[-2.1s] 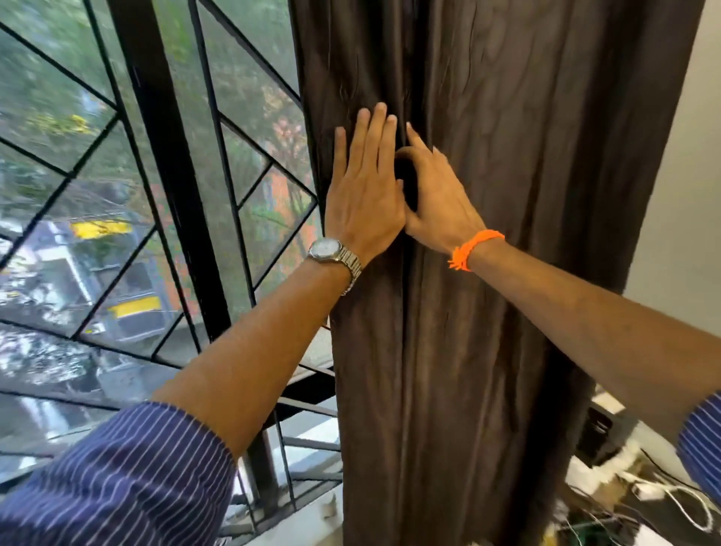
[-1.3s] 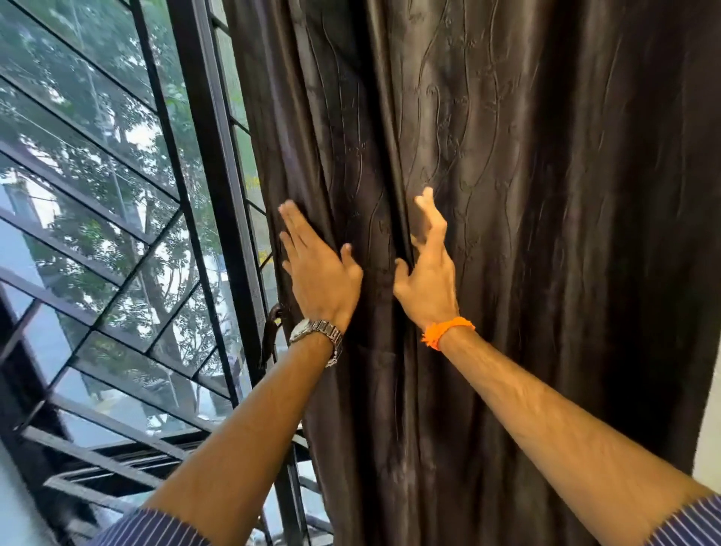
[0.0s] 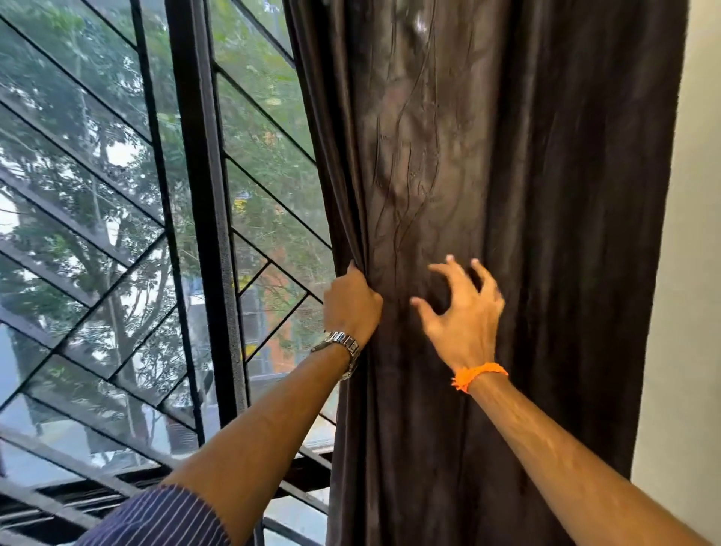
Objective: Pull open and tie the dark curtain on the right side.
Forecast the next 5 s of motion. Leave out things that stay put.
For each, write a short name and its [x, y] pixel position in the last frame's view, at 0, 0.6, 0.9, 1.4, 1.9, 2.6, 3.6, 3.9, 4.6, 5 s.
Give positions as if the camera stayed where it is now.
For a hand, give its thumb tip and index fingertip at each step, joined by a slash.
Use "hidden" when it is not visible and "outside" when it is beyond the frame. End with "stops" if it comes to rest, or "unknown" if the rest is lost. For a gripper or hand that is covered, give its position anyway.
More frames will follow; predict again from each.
dark brown curtain: [490, 298] [504, 293] [476, 296] [454, 291] [463, 286] [430, 294] [430, 283] [425, 285] [439, 260] [427, 257]
left hand: [365, 288]/[360, 278] [391, 289]/[365, 253] [384, 291]/[366, 255] [402, 268]/[394, 278] [377, 292]/[377, 296] [379, 291]/[384, 292] [439, 295]/[434, 318] [450, 308]/[426, 294] [418, 304]/[413, 275] [408, 307]/[404, 275]
right hand: [414, 301]/[435, 267] [452, 304]/[478, 277] [425, 304]/[424, 293] [374, 324]/[377, 298] [440, 298]/[468, 286] [447, 298]/[467, 284] [411, 339]/[416, 317] [398, 339]/[403, 348] [408, 153]/[405, 148] [416, 87]/[403, 118]

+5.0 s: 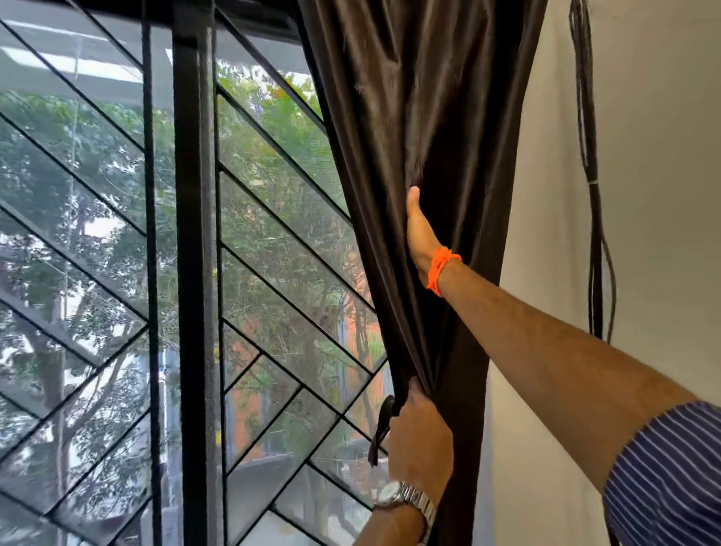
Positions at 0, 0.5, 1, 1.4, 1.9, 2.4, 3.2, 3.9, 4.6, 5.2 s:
dark brown curtain: [434, 349] [437, 339] [434, 348] [430, 333] [411, 320] [332, 326] [291, 350] [360, 345] [386, 364] [374, 346]
left hand: [419, 406]/[411, 368] [420, 404]/[403, 363] [451, 384]/[390, 314] [424, 255]/[358, 230] [391, 233]/[358, 175] [304, 230]/[302, 190] [284, 265]/[298, 218] [346, 357]/[331, 331] [337, 383]/[338, 388] [372, 364]/[371, 399]
right hand: [416, 192]/[397, 213] [440, 212]/[461, 185] [437, 276]/[501, 255] [456, 288]/[472, 260] [419, 264]/[430, 212] [316, 266]/[313, 207] [294, 287]/[297, 259] [350, 364]/[374, 342] [434, 393]/[441, 365] [344, 425]/[355, 386]

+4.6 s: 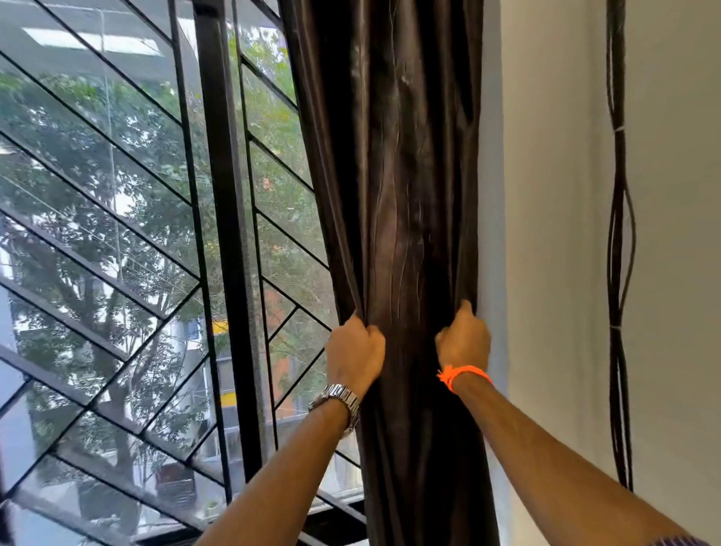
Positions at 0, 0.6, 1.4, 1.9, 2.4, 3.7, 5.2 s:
dark brown curtain: [410, 310] [399, 294] [411, 304] [399, 301] [402, 330] [394, 327] [403, 314]
dark fabric curtain tie: [391, 349] [391, 349] [391, 349] [391, 349] [391, 349] [388, 395] [426, 368]
left hand: [368, 325]/[368, 329] [397, 307]/[397, 338] [384, 321]/[376, 331] [431, 313]/[423, 325] [359, 324]/[369, 342] [373, 369]/[370, 374] [413, 372]/[421, 371]
right hand: [453, 334]/[460, 311] [375, 361]/[383, 330] [417, 333]/[438, 328] [394, 396]/[402, 343] [426, 370]/[413, 356] [414, 388]/[399, 378] [417, 388]/[417, 356]

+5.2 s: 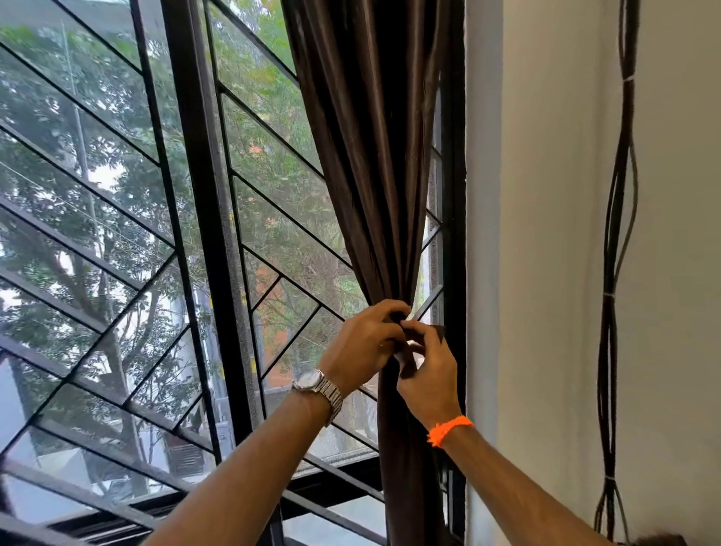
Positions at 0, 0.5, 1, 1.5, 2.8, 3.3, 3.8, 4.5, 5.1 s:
dark brown curtain: [389, 281] [391, 284] [392, 281] [376, 284] [372, 290] [377, 296] [381, 289] [373, 287] [384, 283]
dark fabric curtain tie: [402, 335] [409, 334] [398, 327] [381, 329] [380, 334] [373, 335] [377, 329] [370, 334] [380, 329]
left hand: [397, 341]/[406, 339] [404, 343]/[410, 333] [410, 337]/[393, 320] [395, 351]/[371, 346] [380, 339]/[358, 339] [380, 340]/[362, 325] [379, 322]/[359, 303] [378, 326]/[362, 316] [376, 319]/[359, 306]
right hand: [402, 357]/[402, 325] [404, 350]/[402, 316] [421, 326]/[427, 308] [398, 321]/[393, 316] [386, 343]/[383, 326] [394, 357]/[391, 362] [376, 373]/[383, 352] [383, 342]/[387, 340] [392, 339]/[405, 340]

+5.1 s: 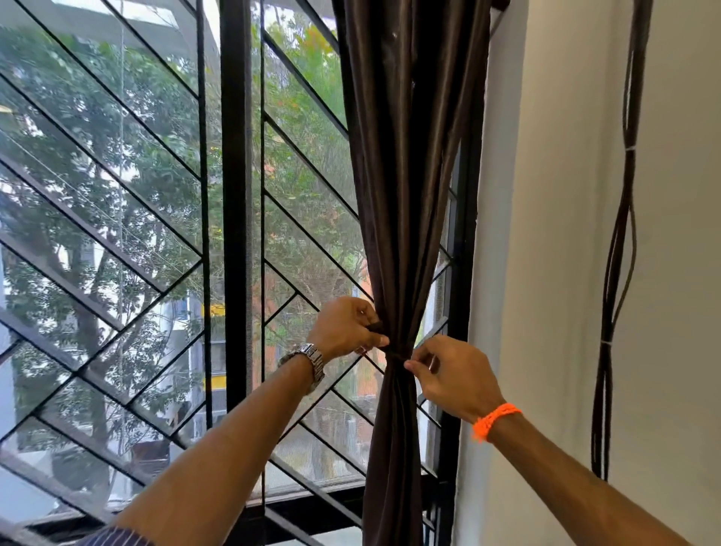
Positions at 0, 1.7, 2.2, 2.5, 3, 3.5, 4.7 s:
dark brown curtain: [400, 310] [370, 231] [329, 241] [246, 236] outside outside outside
dark fabric curtain tie: [395, 352] outside stops
left hand: [390, 343]/[374, 329] [386, 70]/[375, 76] [349, 63]/[349, 64] [245, 34]/[245, 33] outside outside outside
right hand: [404, 363]/[416, 366] [379, 140]/[375, 130] unknown

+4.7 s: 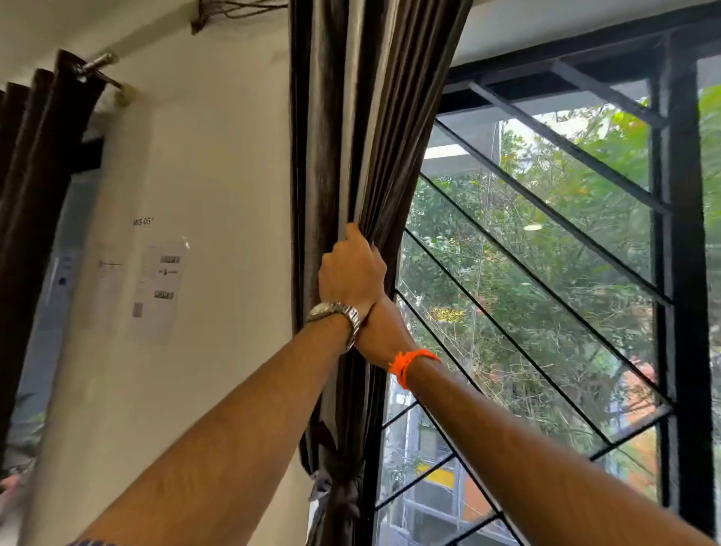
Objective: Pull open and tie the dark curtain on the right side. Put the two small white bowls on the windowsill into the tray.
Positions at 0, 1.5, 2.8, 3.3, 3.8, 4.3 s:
dark brown curtain: [360, 388] outside stops
left hand: [370, 239]/[353, 228] outside outside outside outside outside
right hand: [349, 315]/[363, 285] outside outside outside outside outside

